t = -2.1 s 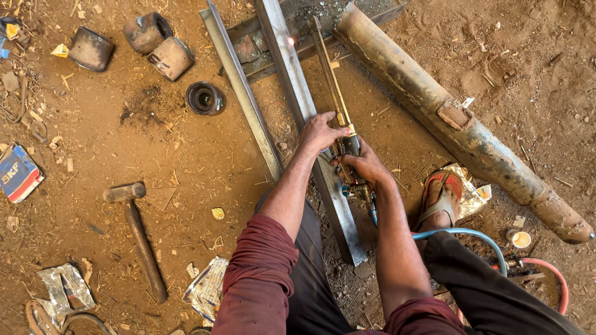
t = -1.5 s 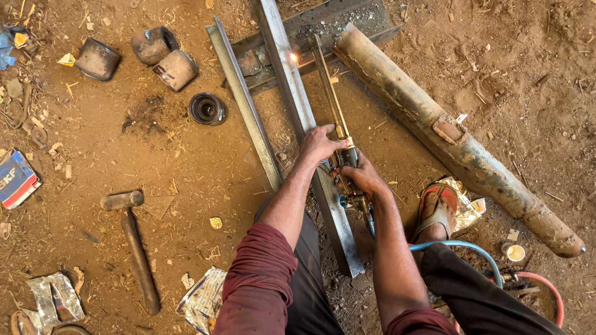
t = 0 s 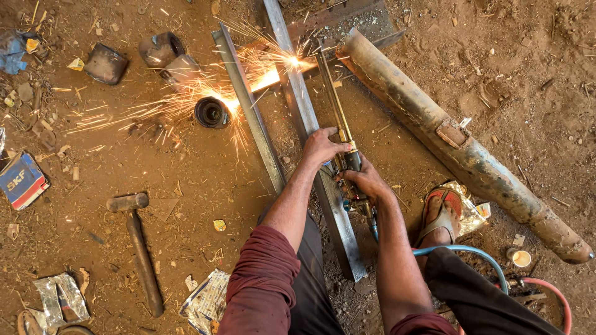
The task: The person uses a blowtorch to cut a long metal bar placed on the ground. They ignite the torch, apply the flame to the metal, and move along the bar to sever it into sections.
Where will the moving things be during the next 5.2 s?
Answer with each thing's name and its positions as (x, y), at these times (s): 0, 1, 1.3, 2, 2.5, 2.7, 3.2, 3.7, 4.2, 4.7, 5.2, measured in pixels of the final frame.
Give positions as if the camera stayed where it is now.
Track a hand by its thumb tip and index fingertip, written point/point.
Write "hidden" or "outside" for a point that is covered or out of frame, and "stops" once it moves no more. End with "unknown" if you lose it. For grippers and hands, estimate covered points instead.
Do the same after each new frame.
left hand: (356, 147)/(337, 126) (354, 147)/(334, 126) (353, 147)/(335, 128) (351, 147)/(333, 127) (348, 148)/(332, 128) (349, 148)/(332, 127) (351, 148)/(332, 127) (347, 118)/(337, 134) (337, 119)/(331, 137) (344, 114)/(341, 130) (347, 111)/(343, 125)
right hand: (341, 175)/(347, 154) (339, 175)/(344, 154) (340, 176)/(346, 153) (339, 175)/(343, 154) (339, 175)/(343, 153) (339, 176)/(343, 155) (337, 178)/(342, 154) (347, 178)/(352, 141) (345, 175)/(351, 144) (349, 168)/(356, 136) (352, 165)/(360, 134)

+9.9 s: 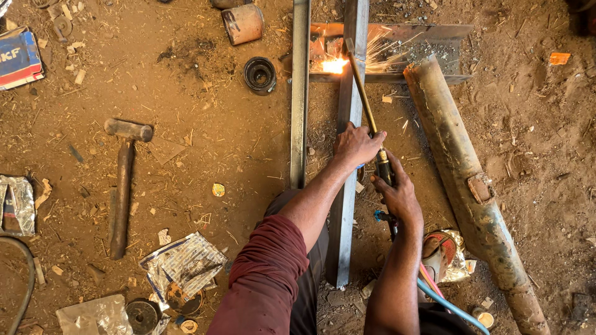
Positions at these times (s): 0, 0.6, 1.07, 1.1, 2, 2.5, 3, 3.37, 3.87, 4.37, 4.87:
brass cutting torch with hoses: (381, 154) (380, 153) (379, 153) (379, 153) outside outside (568, 123) (461, 99) (441, 99) (427, 98) (474, 97)
grey steel angle bar section: (344, 183) (344, 183) (344, 183) (344, 183) (344, 183) (344, 183) (344, 183) (344, 183) (344, 183) (357, 240) (396, 176)
left hand: (386, 132)/(368, 138) (385, 132)/(368, 137) (385, 131)/(366, 138) (384, 131)/(366, 137) (431, 163)/(423, 129) (394, 146)/(389, 105) (365, 228)/(377, 197) (444, 225)/(435, 198) (396, 241)/(394, 222) (360, 194)/(341, 178) (345, 178)/(328, 158)
right hand: (373, 179)/(389, 153) (373, 180)/(389, 153) (372, 180)/(388, 153) (372, 180)/(387, 153) outside outside (502, 144)/(541, 114) (459, 111)/(484, 86) unknown

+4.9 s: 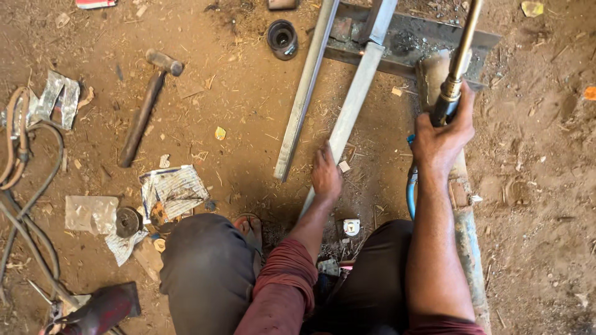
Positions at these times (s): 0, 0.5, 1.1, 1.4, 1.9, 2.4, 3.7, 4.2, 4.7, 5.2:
brass cutting torch with hoses: (452, 87) (439, 83) (439, 84) (436, 84) (455, 97) (448, 87) (396, 138) (391, 137) stops
grey steel angle bar section: (344, 126) (341, 125) (342, 124) (341, 123) (357, 130) (359, 133) (357, 142) stops
left hand: (334, 159)/(322, 133) (337, 165)/(321, 135) (338, 166)/(321, 136) (335, 162)/(318, 133) (360, 150)/(341, 121) (343, 158)/(348, 131) (403, 137)/(399, 128) (397, 135)/(394, 129) (392, 134)/(387, 125) (392, 133)/(387, 126)
right hand: (431, 114)/(453, 80) (427, 109)/(441, 83) (421, 113)/(437, 84) (421, 112)/(438, 86) (434, 127)/(463, 93) (410, 112)/(461, 83) (375, 152)/(400, 135) (370, 151)/(394, 135) stops

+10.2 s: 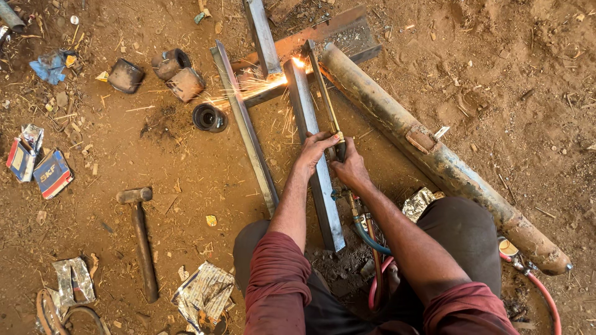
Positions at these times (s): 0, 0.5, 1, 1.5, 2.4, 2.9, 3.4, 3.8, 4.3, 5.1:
brass cutting torch with hoses: (339, 138) (341, 141) (343, 141) (342, 142) (343, 143) (344, 143) (344, 144) (344, 144) (348, 128) (446, 108)
left hand: (341, 135)/(337, 130) (342, 138)/(337, 132) (344, 138)/(340, 133) (345, 139)/(339, 132) (344, 141)/(340, 136) (347, 141)/(342, 137) (347, 141)/(342, 136) (347, 141)/(343, 136) (336, 132)/(330, 129) (328, 167)/(329, 166)
right hand: (332, 163)/(341, 138) (333, 165)/(343, 139) (333, 165)/(345, 138) (334, 166)/(345, 139) (334, 168)/(345, 142) (336, 169)/(348, 143) (336, 169)/(349, 143) (336, 168)/(348, 141) (342, 158)/(351, 129) (410, 149)/(437, 112)

